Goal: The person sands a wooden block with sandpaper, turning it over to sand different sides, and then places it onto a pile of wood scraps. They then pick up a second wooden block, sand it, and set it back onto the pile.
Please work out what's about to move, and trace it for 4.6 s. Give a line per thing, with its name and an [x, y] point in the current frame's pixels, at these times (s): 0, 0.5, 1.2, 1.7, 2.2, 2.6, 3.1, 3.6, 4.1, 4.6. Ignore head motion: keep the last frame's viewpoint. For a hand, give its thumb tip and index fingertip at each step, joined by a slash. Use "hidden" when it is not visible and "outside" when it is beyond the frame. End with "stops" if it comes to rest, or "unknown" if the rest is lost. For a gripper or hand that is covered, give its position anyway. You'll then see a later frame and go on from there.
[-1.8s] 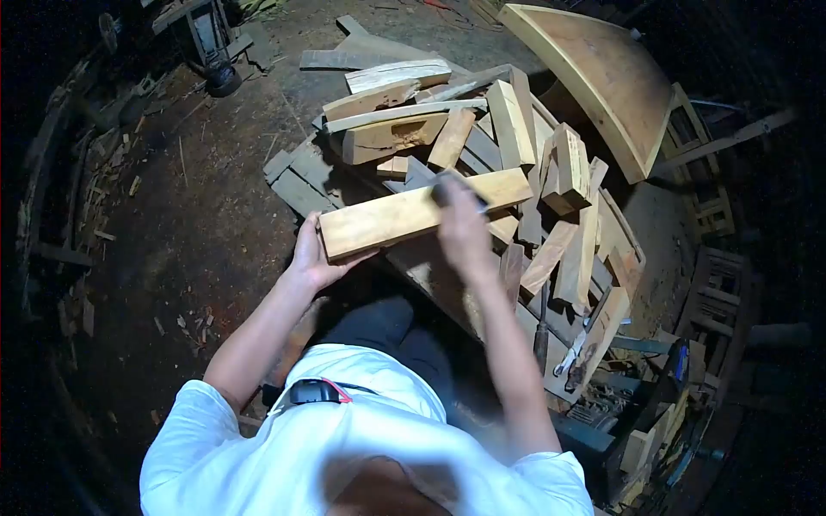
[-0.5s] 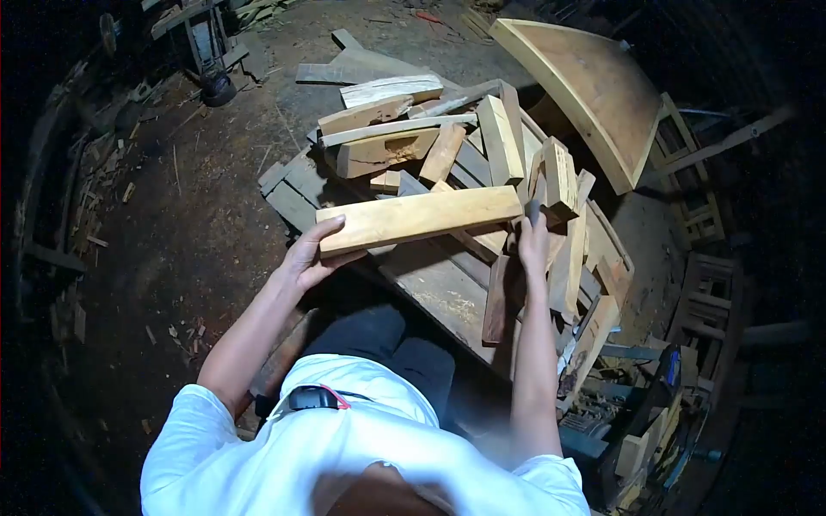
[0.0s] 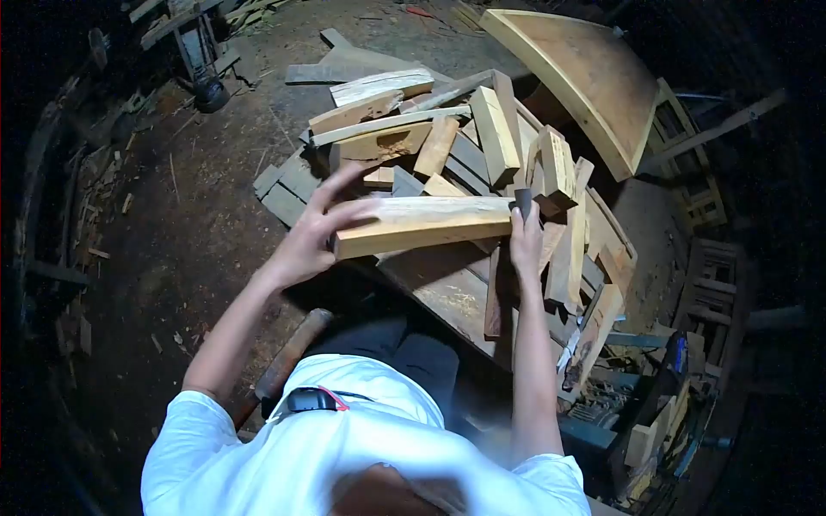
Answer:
long pale wooden block: [426, 223] [417, 244] [421, 230] [422, 235] [425, 230] [418, 233] [415, 235] [415, 238] [423, 223] [422, 225]
dark folded sandpaper: [523, 203] [518, 214] [441, 208] [424, 222] [350, 257] [468, 215] [516, 207] [518, 211] [511, 202] [533, 200]
left hand: [360, 247]/[379, 201] [344, 250]/[351, 231] [329, 213]/[339, 215] [327, 217]/[351, 221] [323, 218]/[350, 223] [325, 229]/[352, 226] [337, 233]/[344, 224] [346, 256]/[356, 244] [362, 257]/[365, 212] [355, 262]/[358, 218]
right hand: [517, 210]/[523, 201] [504, 219]/[521, 202] [434, 221]/[434, 194] [421, 244]/[418, 214] [346, 280]/[337, 254] [453, 219]/[459, 203] [504, 211]/[512, 197] [507, 220]/[517, 201] [498, 208]/[502, 192] [521, 205]/[525, 198]

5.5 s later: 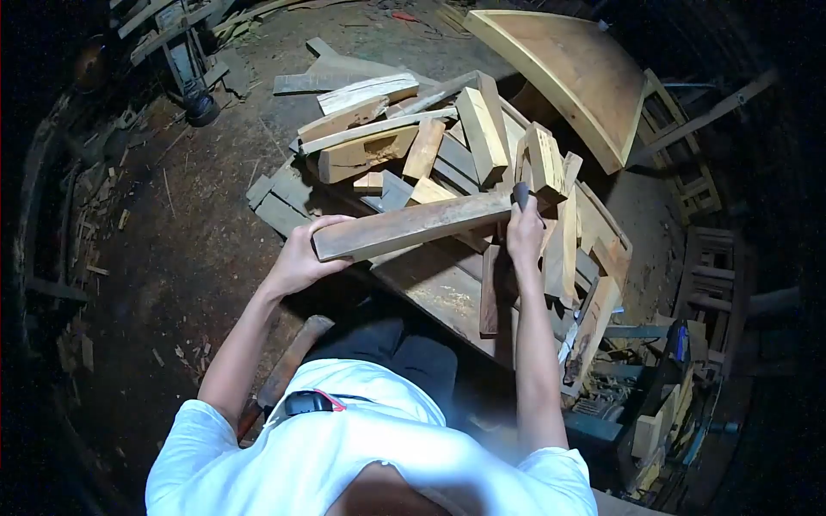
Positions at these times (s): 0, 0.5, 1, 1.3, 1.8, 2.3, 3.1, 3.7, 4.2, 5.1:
dark folded sandpaper: [523, 197] [510, 201] [414, 226] [367, 236] [420, 227] [409, 226] [516, 204] [495, 198] [505, 192] [472, 202]
right hand: [517, 204]/[521, 196] [499, 209]/[502, 190] [412, 243]/[403, 221] [364, 261]/[357, 228] [410, 248]/[408, 221] [409, 254]/[404, 225] [511, 214]/[514, 201] [490, 210]/[490, 197] [497, 202]/[502, 188] [466, 212]/[465, 199]

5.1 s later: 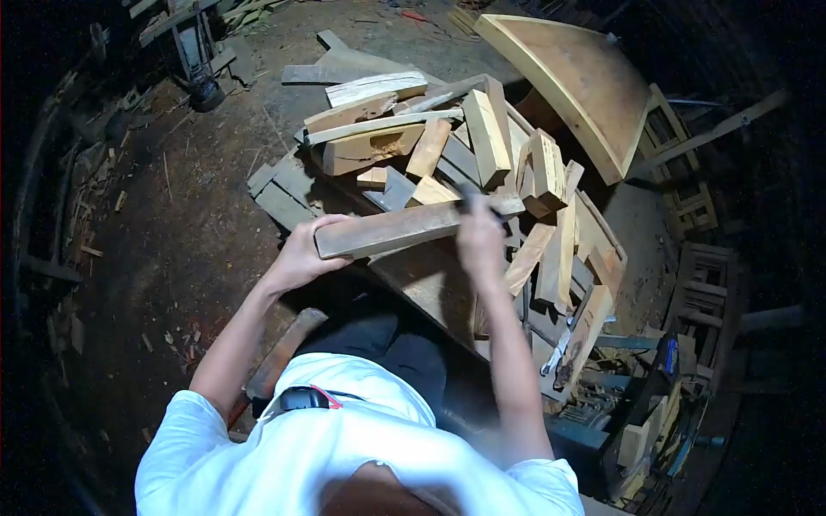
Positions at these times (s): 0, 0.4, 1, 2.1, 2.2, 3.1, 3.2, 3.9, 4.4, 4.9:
long pale wooden block: [416, 226] [424, 221] [421, 223] [417, 230] [417, 229] [421, 219] [420, 209] [411, 199] [412, 207] [416, 205]
dark folded sandpaper: [475, 203] [343, 243] [414, 228] [492, 207] [522, 205] [521, 193] [518, 194] [505, 179] [516, 189] [524, 193]
left hand: [349, 264]/[350, 223] [348, 250]/[352, 214] [350, 266]/[349, 227] [340, 222]/[343, 220] [340, 220]/[343, 217] [361, 245]/[350, 209] [354, 216]/[354, 211] [350, 226]/[344, 197] [348, 235]/[339, 205] [346, 224]/[340, 203]
right hand: [469, 213]/[468, 200] [345, 267]/[337, 240] [416, 245]/[410, 220] [487, 215]/[485, 198] [513, 209]/[516, 202] [514, 202]/[522, 190] [513, 202]/[521, 192] [496, 183]/[503, 178] [512, 197]/[517, 191] [518, 198]/[527, 194]

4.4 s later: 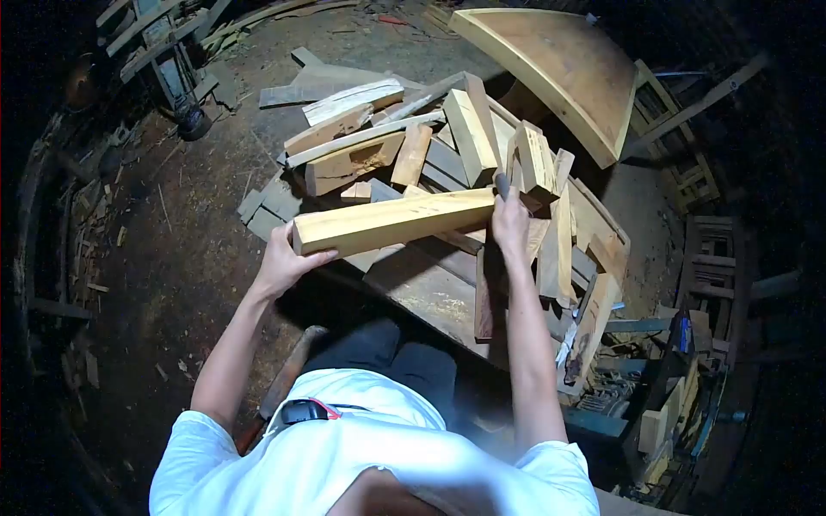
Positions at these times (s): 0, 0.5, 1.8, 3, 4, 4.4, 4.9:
dark folded sandpaper: [503, 187] [512, 190] [496, 195] [419, 203] [464, 191] [380, 222] [312, 235]
left hand: [332, 256]/[322, 226] [329, 245]/[323, 224] [331, 255]/[308, 214] [322, 252]/[318, 221] [321, 259]/[318, 223] [323, 259]/[319, 225] [314, 252]/[318, 226]
right hand: [500, 195]/[504, 189] [507, 196]/[515, 190] [489, 202]/[496, 193] [418, 221]/[416, 195] [460, 200]/[460, 184] [387, 237]/[377, 211] [315, 258]/[302, 232]

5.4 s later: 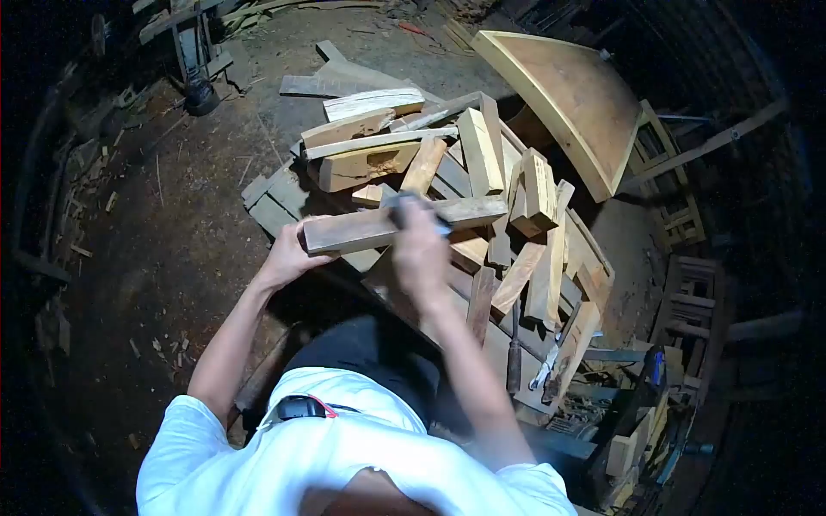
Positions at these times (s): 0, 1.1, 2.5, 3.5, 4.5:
long pale wooden block: [403, 223] [410, 233] [434, 275] [501, 218] [501, 218]
dark folded sandpaper: [416, 213] [540, 230] [544, 344] [538, 341] hidden
left hand: [333, 256]/[333, 225] [329, 221]/[340, 224] [426, 315]/[420, 299] [419, 292]/[426, 264] [378, 192]/[379, 143]
right hand: [412, 225]/[405, 210] [525, 237]/[534, 227] [537, 343]/[549, 339] [534, 339]/[554, 335] [527, 345]/[545, 340]

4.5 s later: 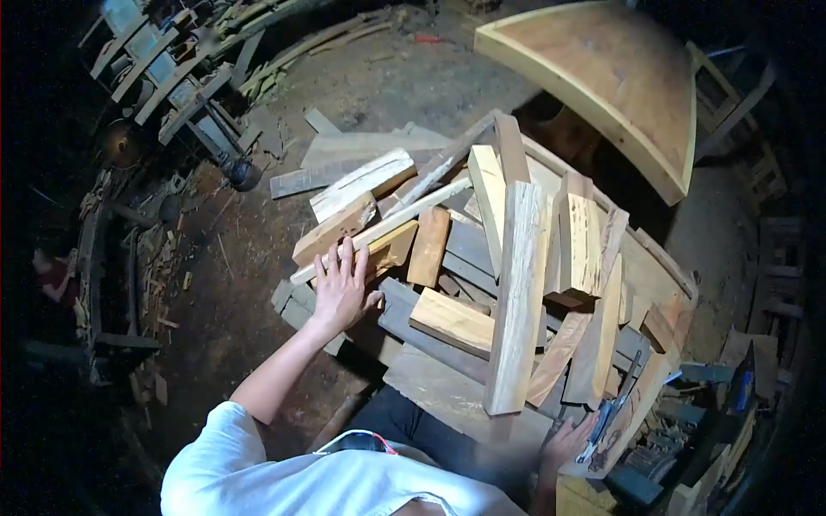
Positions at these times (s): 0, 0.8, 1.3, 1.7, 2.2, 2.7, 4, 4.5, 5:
dark folded sandpaper: hidden [574, 417] [573, 417] [600, 416] [347, 247] [335, 235] [330, 163] [389, 63] [436, 169]
left hand: [378, 294]/[362, 245] [371, 309]/[358, 243] [374, 317]/[356, 247] [366, 312]/[365, 248] [257, 296]/[275, 263] [197, 298]/[209, 275] [297, 131]/[318, 136] [367, 69]/[377, 76] [402, 33]/[412, 40]
right hand: [572, 420]/[595, 412] [571, 421]/[594, 412] [572, 422]/[593, 412] [588, 426]/[597, 422] [332, 276]/[335, 265] [326, 251]/[335, 239] [313, 168]/[333, 159] [373, 63]/[390, 59] [446, 162]/[444, 186]

